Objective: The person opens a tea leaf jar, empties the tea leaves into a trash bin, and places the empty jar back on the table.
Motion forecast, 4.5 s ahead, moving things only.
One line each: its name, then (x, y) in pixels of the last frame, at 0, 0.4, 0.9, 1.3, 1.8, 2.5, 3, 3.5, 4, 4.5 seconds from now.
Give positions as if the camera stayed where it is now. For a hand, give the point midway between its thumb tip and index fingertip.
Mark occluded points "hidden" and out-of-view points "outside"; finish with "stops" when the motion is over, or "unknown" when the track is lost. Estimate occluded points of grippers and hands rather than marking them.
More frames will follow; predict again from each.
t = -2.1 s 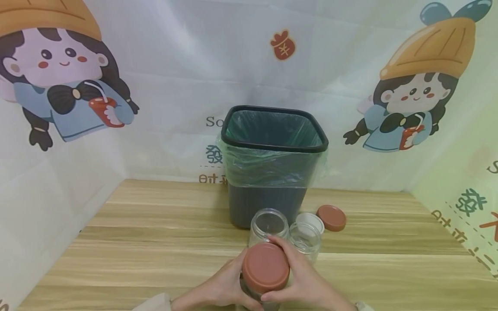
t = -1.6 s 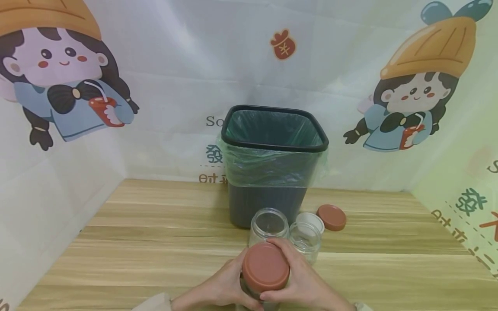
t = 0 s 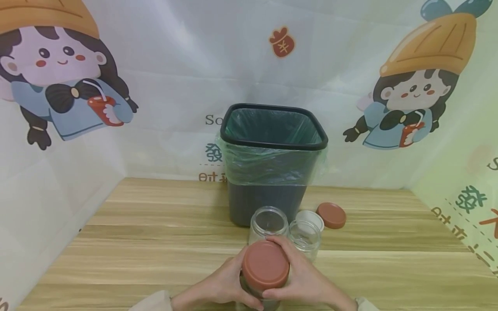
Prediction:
clear tea leaf jar: (261, 295) (263, 294) (262, 294) (262, 294) (262, 294) (261, 294) (262, 294) (262, 292) (262, 283) (264, 279)
reddish-brown jar lid: (265, 263) (266, 264) (265, 264) (266, 263) (266, 264) (264, 263) (265, 263) (267, 262) (279, 251) (320, 237)
right hand: (257, 255) (260, 255) (256, 255) (254, 257) (258, 254) (254, 255) (254, 255) (256, 252) (268, 242) (304, 228)

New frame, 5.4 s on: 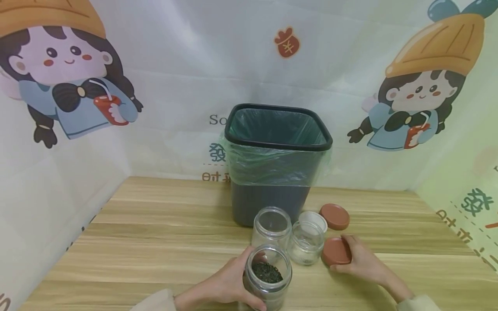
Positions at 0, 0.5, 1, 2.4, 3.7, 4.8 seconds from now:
clear tea leaf jar: (267, 279) (267, 279) (267, 279) (265, 231) (247, 203) (197, 128)
left hand: (259, 270) (259, 269) (260, 270) (258, 226) (245, 204) (196, 138)
right hand: (324, 244) (320, 243) (316, 237) (263, 229) (269, 200) (313, 138)

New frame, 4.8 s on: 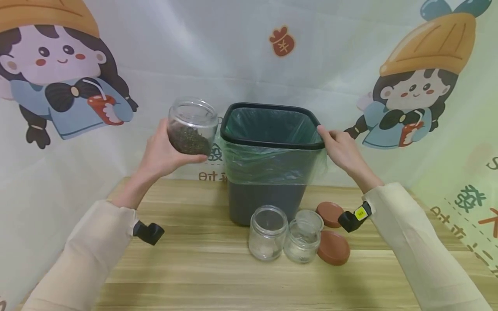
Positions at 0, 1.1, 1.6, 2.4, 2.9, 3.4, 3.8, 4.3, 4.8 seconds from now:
clear tea leaf jar: (192, 128) (222, 90) (228, 90) (234, 91) (237, 87) (239, 84) stops
left hand: (191, 138) (209, 100) (216, 98) (222, 95) (223, 89) (223, 83) stops

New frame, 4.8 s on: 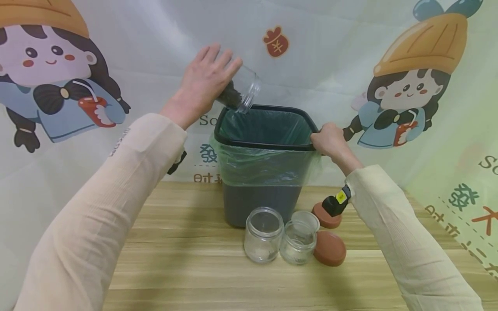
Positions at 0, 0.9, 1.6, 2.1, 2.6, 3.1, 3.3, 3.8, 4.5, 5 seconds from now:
left hand: (219, 83) (223, 83) (224, 83) (225, 87) stops

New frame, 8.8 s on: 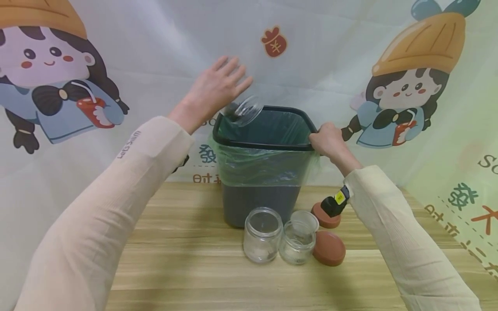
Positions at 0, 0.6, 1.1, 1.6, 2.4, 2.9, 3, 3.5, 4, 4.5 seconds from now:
clear tea leaf jar: (236, 98) (240, 102) (242, 107) (238, 102) (234, 97) (237, 101) (240, 105) (244, 112) (245, 111) (241, 96)
left hand: (230, 91) (236, 97) (240, 105) (231, 97) (223, 96) (237, 96) (239, 100) (244, 110) (244, 109) (229, 98)

